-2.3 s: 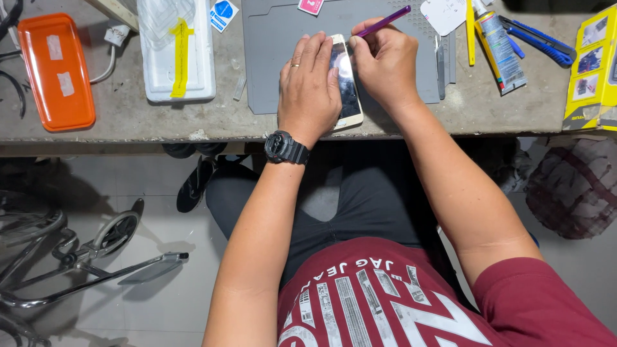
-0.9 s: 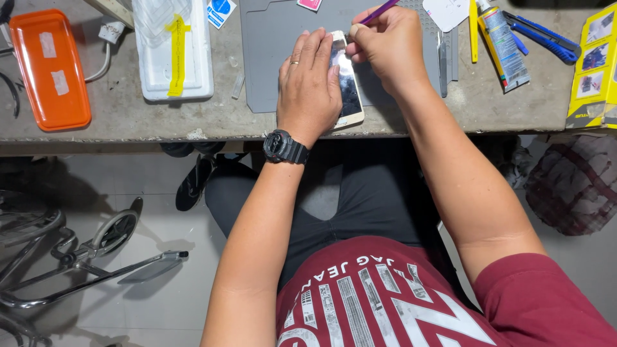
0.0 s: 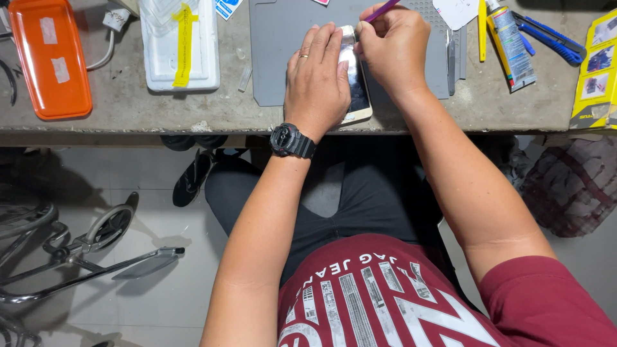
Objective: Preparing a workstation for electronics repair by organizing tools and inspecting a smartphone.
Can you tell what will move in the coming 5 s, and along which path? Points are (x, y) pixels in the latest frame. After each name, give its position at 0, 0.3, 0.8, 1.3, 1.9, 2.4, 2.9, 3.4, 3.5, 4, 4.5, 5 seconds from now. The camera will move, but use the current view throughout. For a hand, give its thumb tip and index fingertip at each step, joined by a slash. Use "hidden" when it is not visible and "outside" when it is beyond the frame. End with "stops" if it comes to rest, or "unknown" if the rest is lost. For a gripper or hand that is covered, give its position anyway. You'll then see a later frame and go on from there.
purple precision knife: (378, 13) (371, 10) (376, 11) (378, 9) (380, 8) (380, 9) (384, 6) (386, 11) (387, 12) (396, 19) (402, 23) (403, 31)
right hand: (363, 23)/(358, 24) (361, 24)/(356, 24) (361, 23)/(359, 22) (358, 17)/(363, 18) (359, 18)/(364, 17) (362, 21)/(362, 17) (365, 24)/(362, 27) (363, 26)/(361, 29) (363, 27)/(362, 31) (368, 36)/(365, 38) (368, 43)/(368, 43) (370, 52)/(368, 54)

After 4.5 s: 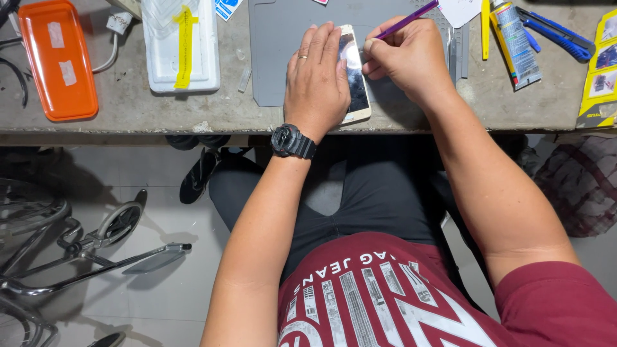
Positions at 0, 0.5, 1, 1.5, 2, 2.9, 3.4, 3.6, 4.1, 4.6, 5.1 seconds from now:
purple precision knife: (401, 24) (403, 32) (407, 52) (409, 63) (411, 72) (413, 81) (410, 73) (411, 73) (410, 72) (410, 80) (410, 80)
right hand: (367, 44)/(367, 45) (369, 53)/(367, 56) (374, 71)/(370, 75) (374, 79)/(372, 84) (377, 87)/(373, 90) (377, 94)/(376, 97) (376, 87)/(374, 90) (376, 86)/(374, 89) (375, 87)/(374, 92) (378, 93)/(374, 99) (378, 94)/(374, 100)

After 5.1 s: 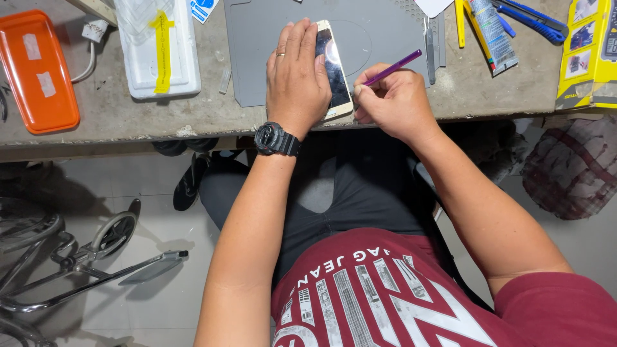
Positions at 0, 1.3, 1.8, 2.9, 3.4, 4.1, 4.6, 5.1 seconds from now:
purple precision knife: (389, 71) (391, 75) (391, 76) (387, 71) (392, 73) (387, 75) (382, 68) (367, 48)
gold smartphone: (327, 69) (327, 69) (327, 70) (328, 69) (327, 69) (327, 69) (325, 70) (315, 63)
left hand: (319, 59)/(314, 26) (320, 58)/(315, 26) (320, 59)/(313, 27) (320, 60)/(313, 26) (319, 59)/(315, 26) (337, 73)/(318, 20) (338, 135)/(343, 35) (337, 115)/(325, 16)
right hand: (358, 87)/(355, 94) (359, 92)/(358, 98) (357, 90)/(357, 92) (357, 90)/(355, 96) (358, 90)/(356, 91) (357, 90)/(353, 93) (358, 91)/(355, 84) (352, 77)/(347, 73)

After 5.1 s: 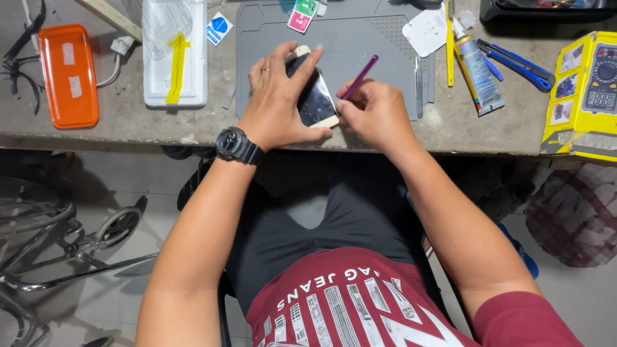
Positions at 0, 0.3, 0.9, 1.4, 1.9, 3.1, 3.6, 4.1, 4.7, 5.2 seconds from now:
purple precision knife: (358, 79) (341, 53) (348, 54) (350, 62) (349, 62) (333, 66) (334, 69) (352, 56) (355, 58) (344, 68)
gold smartphone: (309, 89) (292, 72) stops
left hand: (328, 137)/(320, 49) (315, 115)/(296, 34) (321, 109)/(308, 51) (322, 110)/(307, 53) (323, 108)/(307, 52) (325, 107)/(307, 54) (323, 108)/(307, 56) (323, 105)/(308, 54) (323, 107)/(308, 54) (323, 110)/(307, 54)
right hand: (342, 104)/(338, 100) (325, 79)/(320, 83) (328, 78)/(325, 76) (330, 84)/(328, 84) (329, 82)/(328, 84) (328, 86)/(322, 82) (326, 86)/(321, 82) (327, 80)/(327, 76) (327, 82)/(328, 76) (325, 83)/(322, 82)

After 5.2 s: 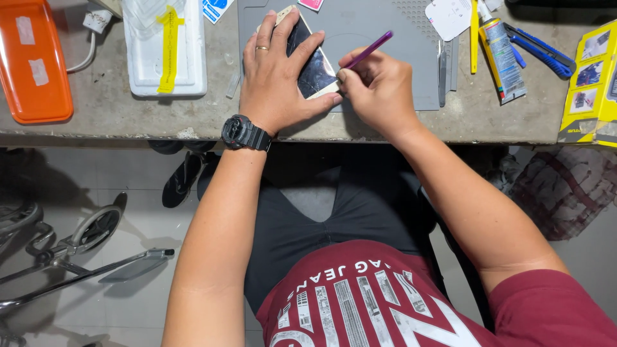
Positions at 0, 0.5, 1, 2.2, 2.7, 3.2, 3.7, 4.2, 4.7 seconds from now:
purple precision knife: (366, 53) (369, 48) (366, 42) (368, 45) (374, 60) (389, 33) (385, 40) stops
white foam box with yellow tape: (166, 40) (166, 40) (166, 40) (166, 40) (166, 40) (166, 40) (165, 27) (188, 56) outside
left hand: (338, 99)/(322, 36) (337, 100)/(323, 36) (337, 100)/(322, 37) (339, 98)/(322, 36) (339, 99)/(322, 36) (287, 66)/(249, 2) (209, 54)/(144, 8) (233, 103)/(164, 50) (244, 47)/outside
right hand: (343, 70)/(341, 69) (344, 69)/(341, 71) (343, 64)/(340, 62) (348, 72)/(343, 75) (347, 74)/(344, 77) (368, 69)/(366, 60) (389, 72)/(392, 60) (385, 66)/(393, 54) (392, 68)/(396, 55)

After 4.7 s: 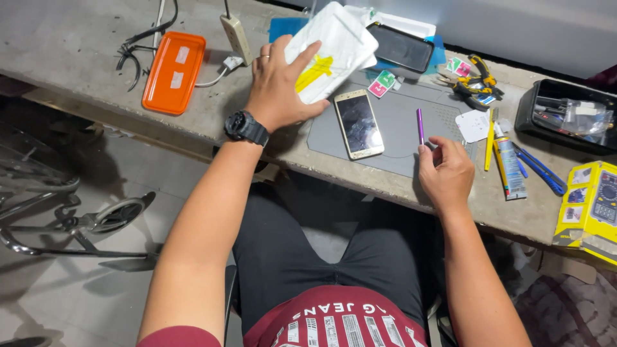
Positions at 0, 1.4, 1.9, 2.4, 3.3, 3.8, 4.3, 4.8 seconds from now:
purple precision knife: (420, 128) (430, 127) (430, 133) (429, 139) stops
white foam box with yellow tape: (326, 54) (92, 70) (84, 18) (82, 42) stops
orange plastic lid: (174, 72) (174, 72) (174, 72) (174, 72) (148, 63) (146, 63) (140, 63) (140, 63)
white plug with cord: (232, 63) (232, 63) (232, 63) (232, 63) (186, 21) stops
left hand: (325, 103)/(317, 43) (129, 93)/(70, 55) (111, 36)/(66, 6) (125, 33)/(91, 10) (190, 30)/(184, 31) (196, 43)/(183, 33) (208, 101)/(216, 109) (205, 100)/(214, 108)
right hand: (425, 149)/(429, 141) (436, 142)/(443, 134) unknown

